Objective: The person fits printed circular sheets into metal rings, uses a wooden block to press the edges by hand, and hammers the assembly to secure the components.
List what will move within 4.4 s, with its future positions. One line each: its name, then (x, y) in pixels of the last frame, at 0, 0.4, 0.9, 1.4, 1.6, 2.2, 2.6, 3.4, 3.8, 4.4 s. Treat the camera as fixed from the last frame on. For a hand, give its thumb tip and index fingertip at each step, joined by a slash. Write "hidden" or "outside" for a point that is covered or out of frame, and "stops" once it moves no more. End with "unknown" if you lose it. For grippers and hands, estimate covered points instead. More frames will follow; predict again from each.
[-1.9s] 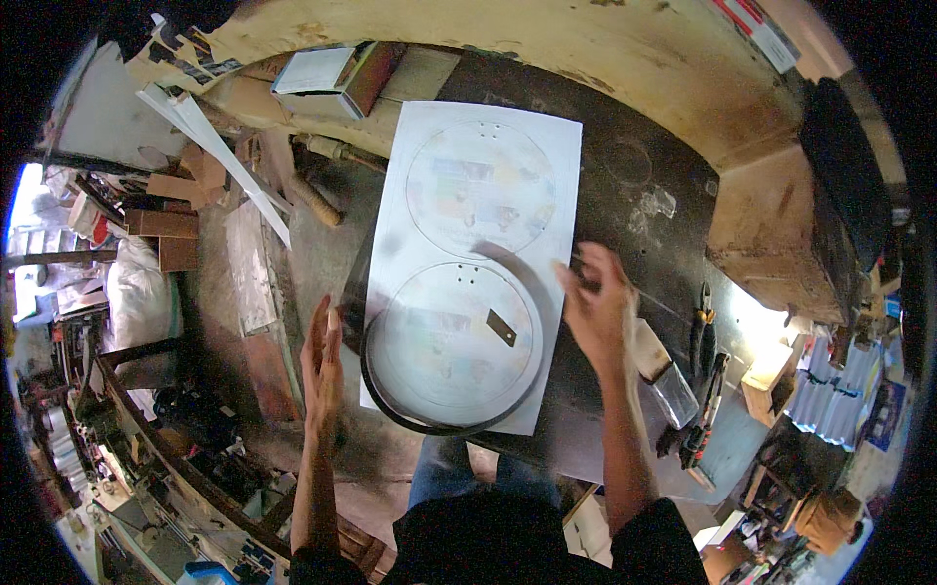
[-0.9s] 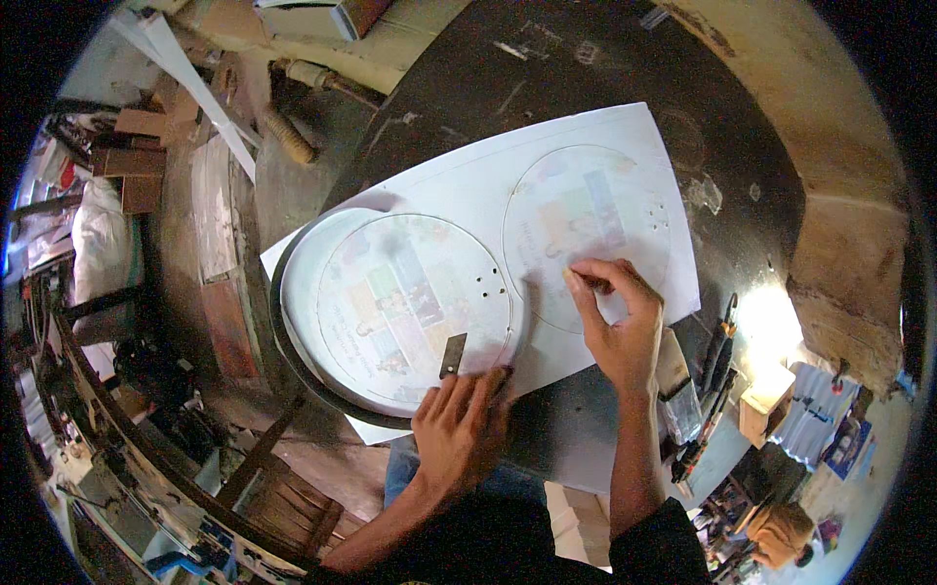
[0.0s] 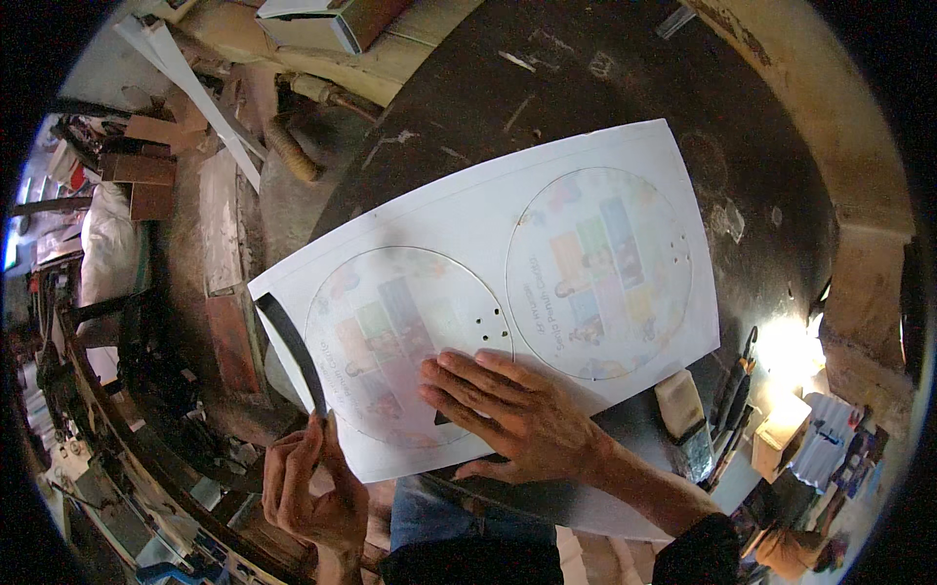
dark metal ring strip: (293, 358) (327, 390) (385, 365) (382, 362) (382, 362) (386, 359) (391, 356) (382, 355) (383, 345) (379, 340)
block mallet with black taped grip: (685, 424) (685, 424) (685, 424) (690, 414) (707, 426) (614, 367) (599, 370) (581, 374) (595, 389) (652, 421)
left hand: (327, 428)/(318, 415) (427, 462)/(433, 431) (485, 459)/(494, 420) (487, 461)/(500, 419) (487, 461)/(501, 420) (495, 468)/(501, 418) (508, 475)/(511, 413) (497, 473)/(497, 420) (487, 470)/(491, 417) (469, 468)/(463, 426)
right hand: (459, 467)/(429, 393) (480, 452)/(456, 390) (664, 430)/(711, 387) (669, 447)/(716, 406) (660, 466)/(712, 421) (602, 430)/(651, 354) (586, 439)/(640, 363) (578, 434)/(622, 358) (574, 443)/(619, 371) (613, 468)/(665, 411)

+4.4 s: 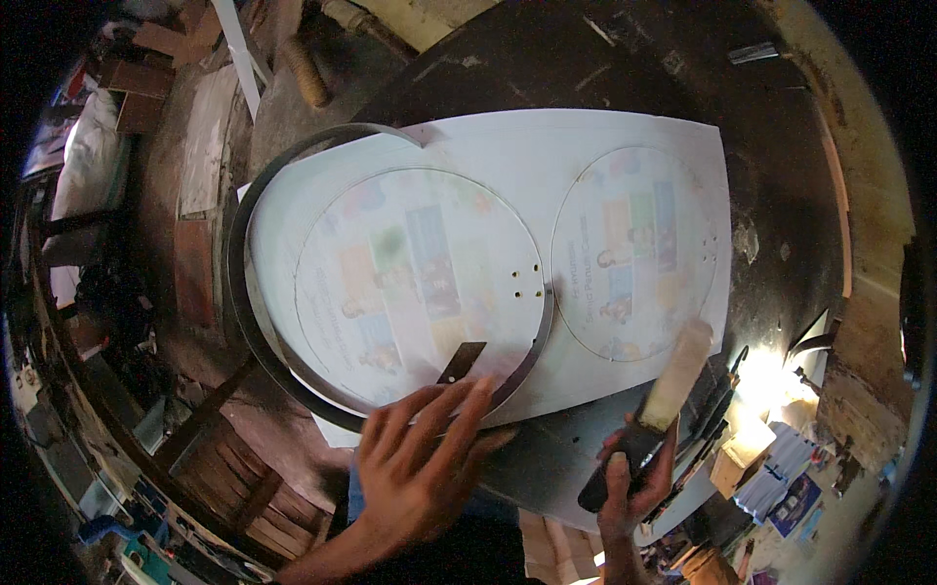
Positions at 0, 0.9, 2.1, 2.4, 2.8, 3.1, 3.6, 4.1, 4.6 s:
white board with two printed circles: (512, 268) (555, 235) (579, 250) stops
dark metal ring strip: (389, 281) (431, 306) (445, 272) (435, 272) (441, 274) (438, 275) (450, 274) stops
block mallet with black taped grip: (649, 417) (732, 417) (763, 502) (751, 486) (693, 541) (627, 542) (642, 489) (758, 326) (727, 454)
left hand: (462, 444)/(468, 395) (459, 483)/(460, 449) (409, 418)/(440, 412) (400, 426)/(438, 414) (403, 423)/(438, 411) (402, 425)/(437, 410) (232, 271)/(249, 245) (398, 389)/(387, 322) (464, 467)/(498, 417)
right hand: (606, 459)/(659, 410) (714, 472)/(772, 438) outside/(830, 482) (739, 581)/(821, 478) outside/(745, 573) outside (623, 552)/(677, 493) (693, 319)/(758, 279) (715, 438)/(737, 418)

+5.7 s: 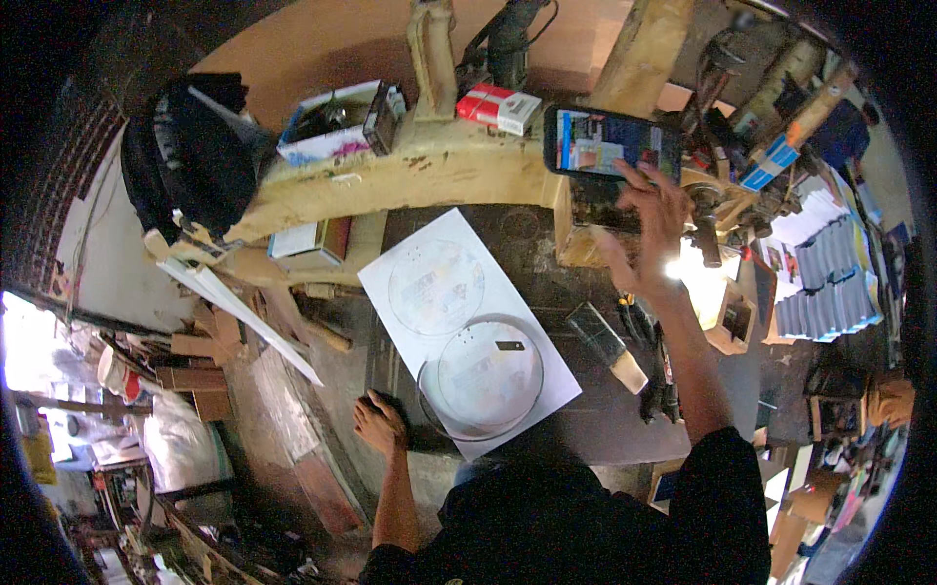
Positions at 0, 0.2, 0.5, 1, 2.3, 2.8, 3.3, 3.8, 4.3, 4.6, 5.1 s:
dark metal ring strip: (480, 377) (480, 377) (480, 377) (479, 379) (488, 373) (488, 372) (496, 366) stops
block mallet with black taped grip: (608, 347) (608, 347) (587, 334) (610, 352) (566, 421) (548, 462) (568, 439) (601, 382) (641, 396) (644, 398) (607, 386)
left hand: (377, 395)/(357, 400) (378, 398)/(356, 401) (375, 402)/(356, 406) (484, 454)/(482, 438) (463, 431)/(473, 428) (467, 432)/(475, 425) (371, 286)/(355, 273) (346, 342)/(330, 336) stops
right hand: (605, 224)/(626, 207) (600, 299)/(616, 277) (583, 355)/(600, 314) (612, 351)/(625, 319) (564, 456)/(570, 417) (546, 477)/(543, 478) (566, 451)/(587, 422) (620, 377)/(625, 352) (673, 361)/(647, 395) (684, 363)/(653, 385) (609, 384)/(621, 355)

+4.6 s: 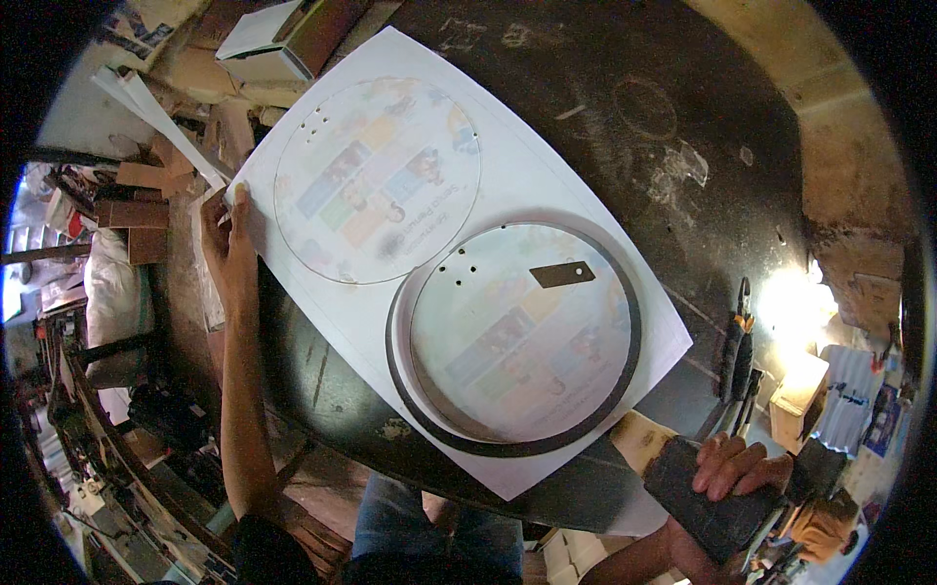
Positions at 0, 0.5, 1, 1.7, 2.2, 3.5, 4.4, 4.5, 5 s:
white board with two printed circles: (451, 256) (449, 257) (467, 286) (467, 286) (467, 286) (446, 281) (462, 321) stops
dark metal ring strip: (514, 338) (514, 338) (514, 338) (556, 314) (557, 314) (533, 269) stops
block mallet with black taped grip: (695, 480) (690, 482) (774, 436) (757, 521) (700, 522) (623, 564) (724, 461) (714, 463) (640, 511)
left hand: (241, 192)/(233, 192) (240, 194)/(230, 187) (420, 425)/(393, 380) (468, 403)/(468, 407) (468, 404)/(470, 408) (305, 182)/(294, 130) (456, 378)/(345, 227) (454, 374)/(350, 226) (453, 371)/(375, 236)
right hand: (776, 472)/(733, 491) (724, 518)/(749, 452) (808, 515)/(815, 408) unknown

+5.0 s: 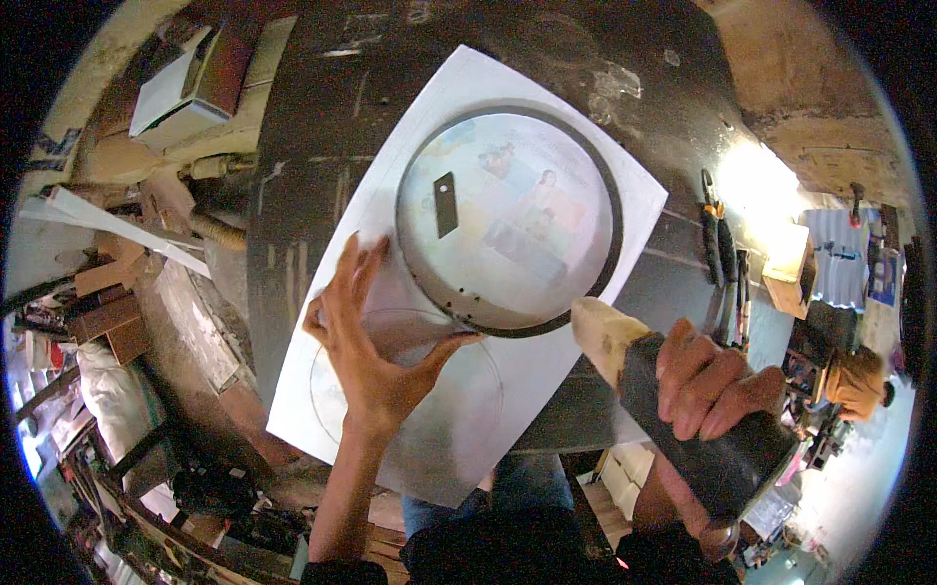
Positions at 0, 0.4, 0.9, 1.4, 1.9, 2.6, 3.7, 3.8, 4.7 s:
white board with two printed circles: (461, 292) (454, 304) (456, 321) (456, 321) (456, 321) (456, 321) (406, 294) (392, 286) (399, 276)
dark metal ring strip: (509, 221) (509, 221) (493, 234) (483, 241) (480, 238) (490, 261) outside stops
block mallet with black taped grip: (681, 402) (636, 438) (651, 404) (621, 458) (574, 496) (610, 467) (641, 342) (633, 354) (502, 378)
left hand: (469, 337)/(356, 242) (465, 325)/(411, 227) (472, 332)/(492, 244) (463, 311)/(478, 237) (471, 310)/(485, 217) (445, 294)/(497, 222) (347, 463)/(352, 436) (315, 445)/(296, 420) (306, 422)/(253, 385)
right hand: (744, 451)/(712, 447) (724, 470)/(692, 465) (765, 424)/(725, 424) (740, 483)/(702, 465) (647, 573)/(593, 514) (611, 545)/(610, 471) (650, 415)/(674, 369) (631, 420)/(663, 376) (469, 441)/(516, 412)

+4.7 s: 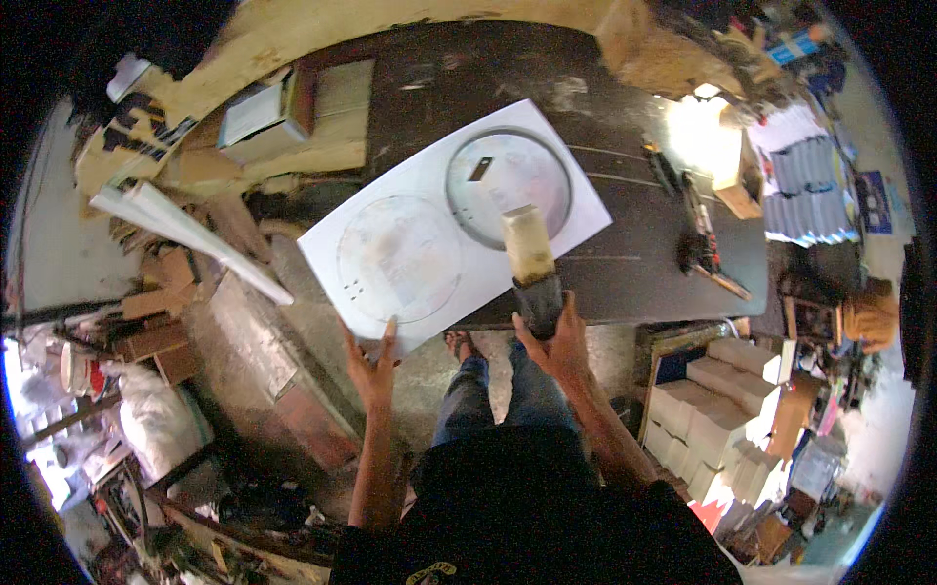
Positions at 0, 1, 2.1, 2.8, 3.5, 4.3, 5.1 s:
white board with two printed circles: (454, 224) (405, 241) (457, 231) (458, 225) (441, 220) (497, 201) (497, 201)
block mallet with black taped grip: (533, 271) (587, 237) (601, 127) (550, 160) (621, 192) (558, 317) (538, 352)
left hand: (391, 332)/(344, 315) (285, 281)/(264, 265) (486, 361)/(429, 340) (481, 359)/(427, 339) (462, 360)/(410, 352) (586, 287)/(552, 274) (540, 406)/(518, 391)
right hand: (519, 322)/(548, 300) (592, 289)/(612, 242) (583, 136)/(583, 112) (550, 130)/(529, 121) (619, 223)/(594, 201) (657, 49)/outside (637, 148)/(645, 138)

